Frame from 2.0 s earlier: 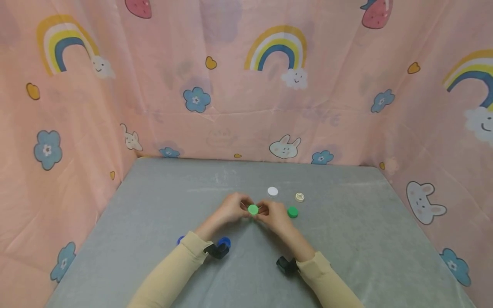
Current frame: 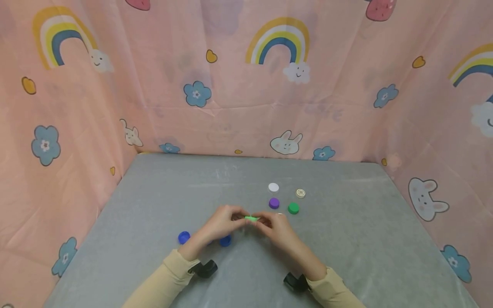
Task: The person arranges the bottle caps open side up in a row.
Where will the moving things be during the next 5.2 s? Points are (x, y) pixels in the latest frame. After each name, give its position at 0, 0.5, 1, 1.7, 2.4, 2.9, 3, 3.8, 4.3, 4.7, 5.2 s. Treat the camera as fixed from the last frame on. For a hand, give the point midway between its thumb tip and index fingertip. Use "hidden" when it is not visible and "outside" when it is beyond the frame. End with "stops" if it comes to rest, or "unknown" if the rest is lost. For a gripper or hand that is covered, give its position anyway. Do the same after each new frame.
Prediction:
light green bottle cap: (251, 219) (251, 218) (252, 218) (251, 220) (249, 219) (247, 227) (247, 228) (244, 238) stops
left hand: (258, 219) (258, 217) (259, 217) (259, 220) (257, 220) (255, 229) (254, 230) (250, 238) (251, 237) (260, 218) (278, 213)
right hand: (258, 219) (259, 217) (261, 216) (260, 217) (257, 220) (256, 228) (255, 230) (253, 238) (254, 238) (266, 222) (284, 212)

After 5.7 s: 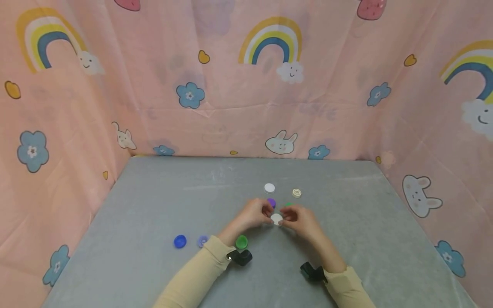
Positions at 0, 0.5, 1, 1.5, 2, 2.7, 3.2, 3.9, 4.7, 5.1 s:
clear-rimmed white bottle cap: (277, 219) (277, 219) (277, 220) (276, 219) (274, 220) (268, 220) stops
right hand: (287, 215) (286, 219) (285, 220) (284, 220) (280, 221) (276, 221) (276, 216) (278, 216) (274, 216) (274, 219)

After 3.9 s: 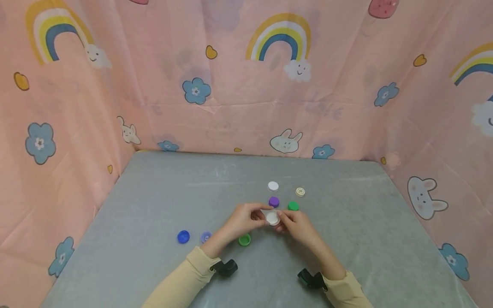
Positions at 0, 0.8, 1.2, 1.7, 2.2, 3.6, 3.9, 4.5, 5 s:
clear-rimmed white bottle cap: (272, 218) (269, 217) (269, 219) (269, 225) (267, 232) (265, 240) stops
left hand: (278, 216) (275, 217) (275, 219) (275, 224) (273, 232) (270, 239) (269, 239) (272, 226) (275, 206)
right hand: (282, 215) (278, 214) (278, 218) (277, 225) (276, 232) (275, 239) (276, 239) (280, 225) (285, 200)

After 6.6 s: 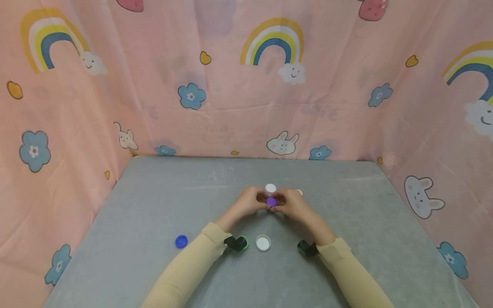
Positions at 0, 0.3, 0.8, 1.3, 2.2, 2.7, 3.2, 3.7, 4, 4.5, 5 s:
purple bottle cap: (271, 202) (271, 204) (270, 212) (271, 218) (275, 221) (278, 223) (277, 225) (277, 223) (276, 222) (277, 223) (278, 226)
left hand: (277, 203) (277, 206) (276, 213) (276, 220) (279, 219) (282, 221) (284, 223) (284, 222) (282, 222) (282, 224) (284, 227)
right hand: (277, 203) (277, 206) (276, 214) (276, 220) (282, 219) (284, 222) (285, 222) (285, 220) (284, 222) (283, 225) (285, 227)

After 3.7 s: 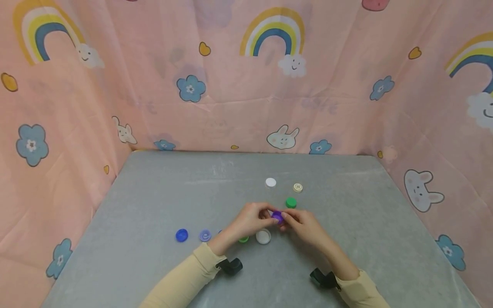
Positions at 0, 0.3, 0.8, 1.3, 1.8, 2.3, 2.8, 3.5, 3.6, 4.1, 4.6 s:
purple bottle cap: (277, 217) (277, 217) (277, 217) (279, 221) (282, 228) (282, 233) (283, 234) stops
left hand: (284, 217) (283, 217) (283, 218) (285, 221) (287, 227) (289, 232) (289, 233) (289, 234) (289, 234) (290, 235) (289, 221)
right hand: (286, 214) (284, 217) (283, 219) (285, 222) (289, 229) (290, 234) (291, 234) (291, 235) (291, 235) (292, 236) (294, 222)

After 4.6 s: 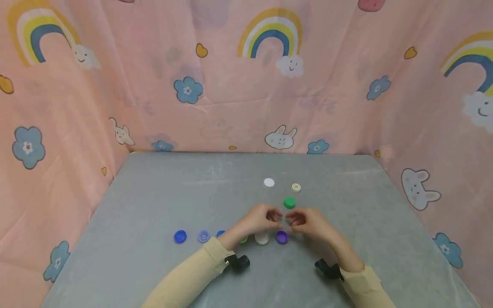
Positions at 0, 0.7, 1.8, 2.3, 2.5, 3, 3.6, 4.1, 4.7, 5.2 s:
dark green bottle cap: (290, 203) (289, 203) (290, 204) (291, 206) (292, 208) (294, 216) (298, 222) (299, 224) stops
left hand: (288, 222) (290, 202) (293, 204) (296, 206) (297, 208) (299, 217) (302, 223) (304, 225) stops
right hand: (293, 222) (299, 202) (297, 204) (299, 206) (299, 208) (301, 217) (304, 223) (306, 224) stops

